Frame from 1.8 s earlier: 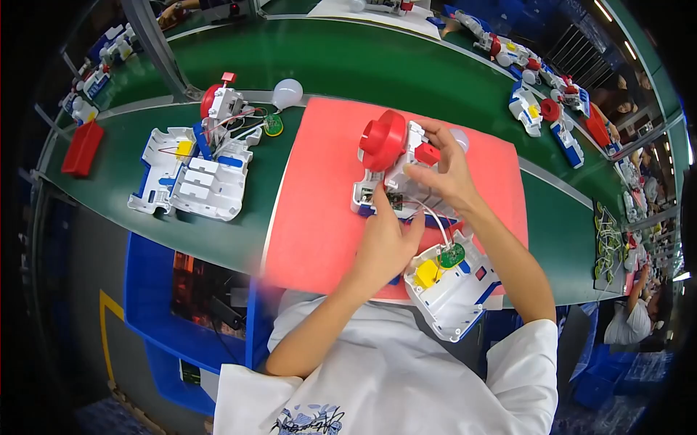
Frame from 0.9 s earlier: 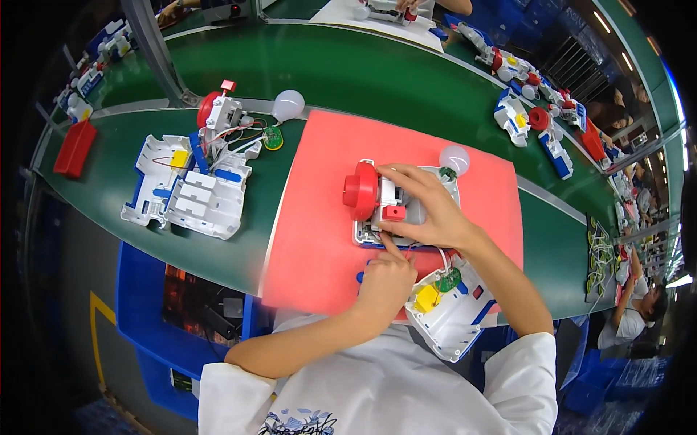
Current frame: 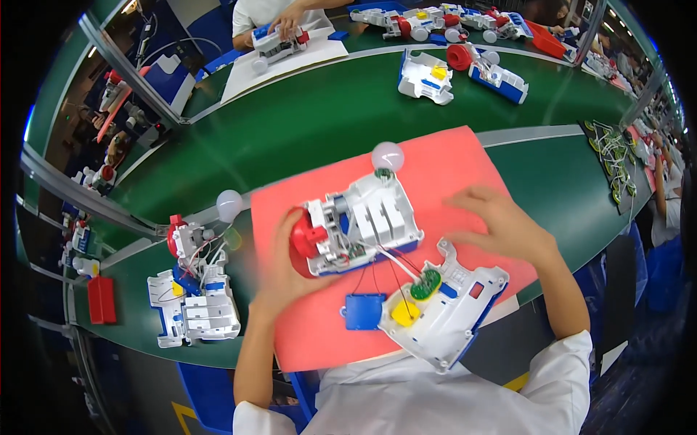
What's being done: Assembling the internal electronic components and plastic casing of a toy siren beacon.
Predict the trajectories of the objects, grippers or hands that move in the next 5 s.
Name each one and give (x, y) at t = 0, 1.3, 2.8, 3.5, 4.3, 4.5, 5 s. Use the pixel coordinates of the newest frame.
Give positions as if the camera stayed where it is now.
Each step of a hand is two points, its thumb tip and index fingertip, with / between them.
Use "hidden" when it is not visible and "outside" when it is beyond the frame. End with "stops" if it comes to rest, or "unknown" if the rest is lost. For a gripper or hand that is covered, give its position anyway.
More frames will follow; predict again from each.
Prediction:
white and blue toy body with bulb: (368, 223) (373, 232) (405, 203) (393, 205) (414, 213) (416, 210) (412, 200)
red horn mechanism: (313, 233) (354, 202) stops
white and blue casing cover: (446, 308) (344, 342) (290, 270) stops
blue battery holder: (365, 311) (403, 126) (413, 297) (413, 297) (413, 297) (413, 297) (394, 293)
yellow switch panel with green circuit board: (425, 284) (425, 284) (443, 194) (442, 210) (444, 210) (441, 205) (458, 196)
left hand: (336, 275)/(300, 212) (388, 76)/(408, 109) (415, 215)/(403, 179) (400, 227)/(394, 182) (419, 221)/(411, 184) (416, 209)/(411, 180) (359, 285)/(358, 269)
right hand: (452, 247)/(445, 207) (386, 318)/(380, 305) (442, 219)/(434, 179) (449, 226)/(437, 205) (451, 223)/(439, 195) (450, 219)/(439, 193) (404, 305)/(395, 269)

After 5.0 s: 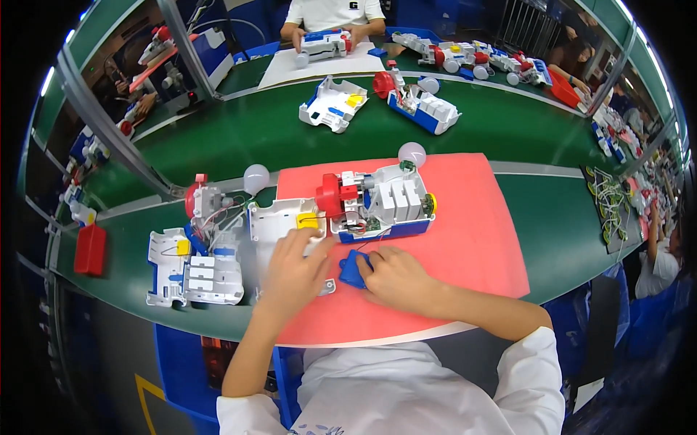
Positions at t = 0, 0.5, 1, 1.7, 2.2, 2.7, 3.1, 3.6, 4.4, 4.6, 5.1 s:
white and blue toy body with bulb: (390, 203) (390, 203) (390, 203) (390, 203) (390, 203) (390, 203) (390, 203) (390, 203) (390, 203) (390, 203) (428, 233)
red horn mechanism: (339, 195) (339, 195) (339, 195) (339, 195) (339, 195) (339, 195) (339, 195) (339, 195) (339, 195) (339, 195) (369, 191)
white and blue casing cover: (281, 228) (281, 228) (281, 228) (281, 228) (288, 254) (436, 172) (484, 178) (482, 162) (432, 183) (417, 190) (419, 197)
blue battery holder: (355, 269) (362, 229) (368, 229) (365, 234) (369, 228) (369, 228) (369, 228) (369, 228) (369, 228) (369, 228) (405, 236)
left hand: (329, 259)/(331, 243) (335, 242)/(338, 227) (339, 243)/(331, 233) (337, 244)/(327, 235) (250, 267)/(239, 236) (349, 179)/(398, 150) (409, 175)/(434, 145) (433, 197)/(430, 190) (395, 172)/(395, 169) (353, 142)/(351, 142) (381, 188)/(366, 170)
right hand: (368, 291)/(366, 257) (385, 231)/(384, 218) (395, 230)/(363, 219) (392, 236)/(365, 219) (380, 228)/(369, 205) (452, 191)/(392, 130) (506, 234)/(471, 170) (490, 221)/(477, 139) (462, 226)/(433, 161) (452, 226)/(418, 173) (451, 232)/(420, 182)

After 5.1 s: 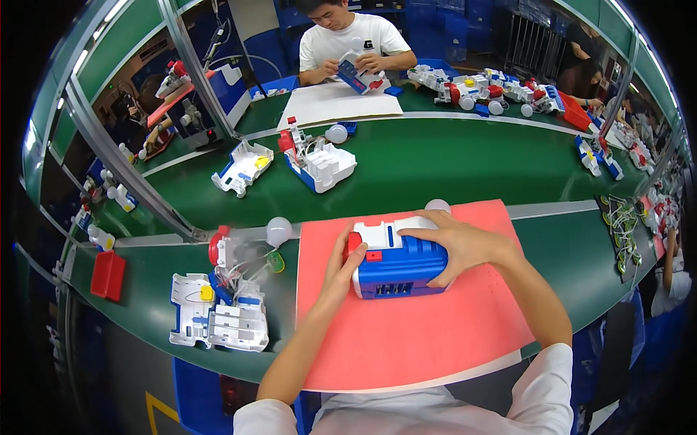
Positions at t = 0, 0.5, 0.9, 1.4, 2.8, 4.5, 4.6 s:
white and blue toy body with bulb: (414, 287) (412, 289) (413, 285) (429, 313) (381, 267) (501, 325) (502, 327)
red horn mechanism: (355, 243) (354, 241) (356, 237) hidden hidden (459, 334) (459, 338)
white and blue casing cover: (399, 252) (400, 256) (407, 253) (435, 335) (383, 308) (509, 332) (510, 334)
open toy with wired casing halves: (319, 162) (319, 162) (319, 162) (319, 162) (319, 162) (209, 193) (206, 196)
left hand: (360, 243)/(350, 221) (355, 241)/(360, 225) (363, 246)/(350, 217) (413, 358)/(387, 305) (361, 278)/(350, 251) (202, 202)/(184, 193) (196, 202)/(180, 195)
right hand: (436, 288)/(404, 234) (432, 292)/(407, 233) (428, 247)/(455, 199) (446, 343)/(470, 279) (412, 335)/(469, 249) (515, 312)/(512, 305) (514, 315)/(510, 307)

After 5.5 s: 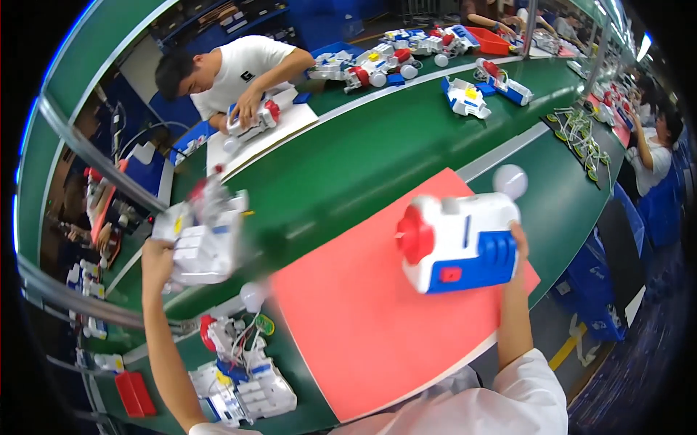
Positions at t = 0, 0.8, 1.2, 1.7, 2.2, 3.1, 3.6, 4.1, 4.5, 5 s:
white and blue toy body with bulb: (463, 239) (556, 321) (444, 296) (389, 290) (411, 288) (401, 304) (398, 305) (398, 303) (398, 299) (408, 296)
red horn mechanism: (415, 234) (525, 330) (375, 311) hidden hidden hidden hidden hidden hidden hidden
white and blue casing cover: (470, 252) (571, 332) (448, 306) (382, 289) (396, 288) (388, 308) (386, 309) (388, 307) (389, 305) (400, 301)
yellow switch panel with green circuit board: hidden hidden hidden (424, 291) (419, 298) (421, 330) (427, 334) (427, 337) (428, 337) (435, 315)
open toy with wired casing halves: (205, 239) (534, 215) (517, 220) stops
left hand: (174, 250)/(174, 246) (517, 216)/(511, 209) (404, 204)/(399, 190) (376, 338)/(381, 250) (401, 323)/(419, 264) (395, 353)/(416, 291) (400, 357)/(408, 305) (407, 355)/(414, 300) (409, 352)/(416, 298) (408, 346)/(423, 283)
right hand: (517, 226)/(489, 214) (558, 341)/(555, 319) (496, 274)/(484, 254) (411, 310)/(413, 259) (401, 329)/(425, 279) (420, 344)/(419, 291) (431, 346)/(427, 324) (428, 346)/(427, 327) (432, 346)/(434, 330) (435, 338)/(430, 284)

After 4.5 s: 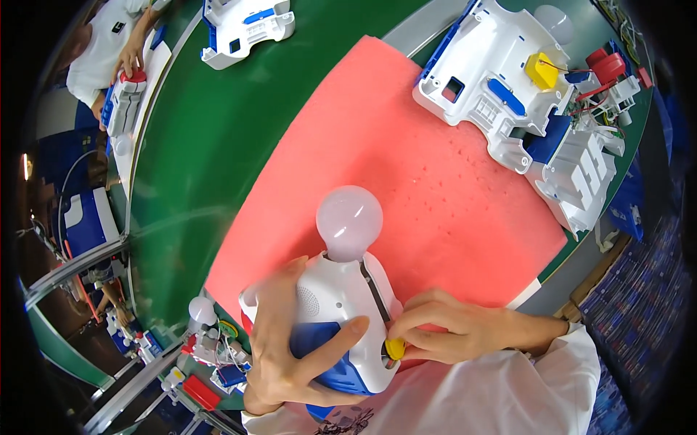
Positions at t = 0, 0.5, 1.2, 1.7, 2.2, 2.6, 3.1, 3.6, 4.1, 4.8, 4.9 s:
white and blue toy body with bulb: (338, 315) (352, 303) (351, 295) (341, 313) (348, 310) (351, 306) (348, 310) (354, 306) (362, 308) (358, 295) (357, 296)
white and blue casing cover: (325, 332) (340, 318) (331, 306) (330, 329) (341, 323) (343, 326) (338, 329) (339, 318) (346, 322) (342, 307) (342, 310)
yellow switch panel with green circuit board: (394, 348) (399, 325) (394, 309) (398, 318) (418, 328) (418, 336) (406, 329) (401, 317) (399, 318) (390, 306) (390, 306)
left hand: (364, 386)/(360, 320) (369, 362)/(368, 293) (365, 356)/(355, 278) (364, 362)/(357, 291) (371, 363)/(371, 289) (376, 375)/(370, 299) (372, 375)/(363, 297) (363, 360)/(356, 282) (373, 353)/(368, 279) (373, 346)/(363, 270) (375, 344)/(363, 270)
right hand: (403, 354)/(400, 341) (404, 347)/(384, 282) (385, 326)/(374, 232) (405, 332)/(389, 310) (419, 342)/(403, 320) (427, 341)/(410, 328) (413, 341)/(399, 302) (407, 326)/(392, 308) (400, 331)/(388, 269) (388, 321)/(382, 260) (389, 320)/(382, 261)

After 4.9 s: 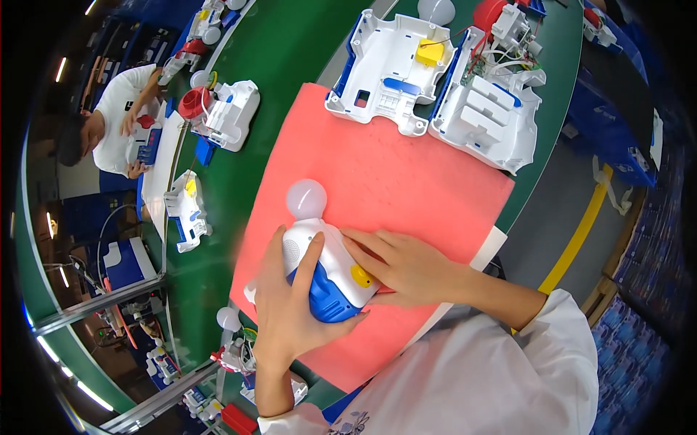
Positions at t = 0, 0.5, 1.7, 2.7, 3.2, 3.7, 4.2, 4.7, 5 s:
white and blue toy body with bulb: (332, 269) (332, 264) (330, 263) (318, 302) (320, 298) (325, 288) (361, 332) (299, 294) (242, 319)
red horn mechanism: hidden hidden hidden hidden (265, 307) (268, 297) (333, 362) (291, 340) hidden
white and blue casing cover: (321, 281) (319, 279) (315, 280) (299, 289) (303, 287) (307, 278) (378, 344) (295, 293) (229, 335)
blue battery holder: hidden hidden hidden (318, 325) (327, 318) (333, 308) (310, 317) (285, 326) (269, 331)
yellow switch panel with green circuit board: (362, 276) (358, 273) (358, 272) hidden hidden hidden hidden hidden (180, 290)
left hand: (355, 312)/(321, 237) (346, 309)/(314, 231) (348, 311)/(316, 234) (245, 308)/(240, 279) (272, 308)/(250, 282) (272, 315)/(255, 286) (369, 361)/(311, 339) (265, 333)/(268, 305) unknown
right hand: (373, 298)/(349, 239) (372, 292)/(351, 237) (373, 291)/(350, 238) (331, 305)/(295, 228) (338, 310)/(296, 256) (296, 258)/(298, 194) (393, 344)/(363, 248) (266, 260)/(255, 203) (290, 379)/(282, 300)

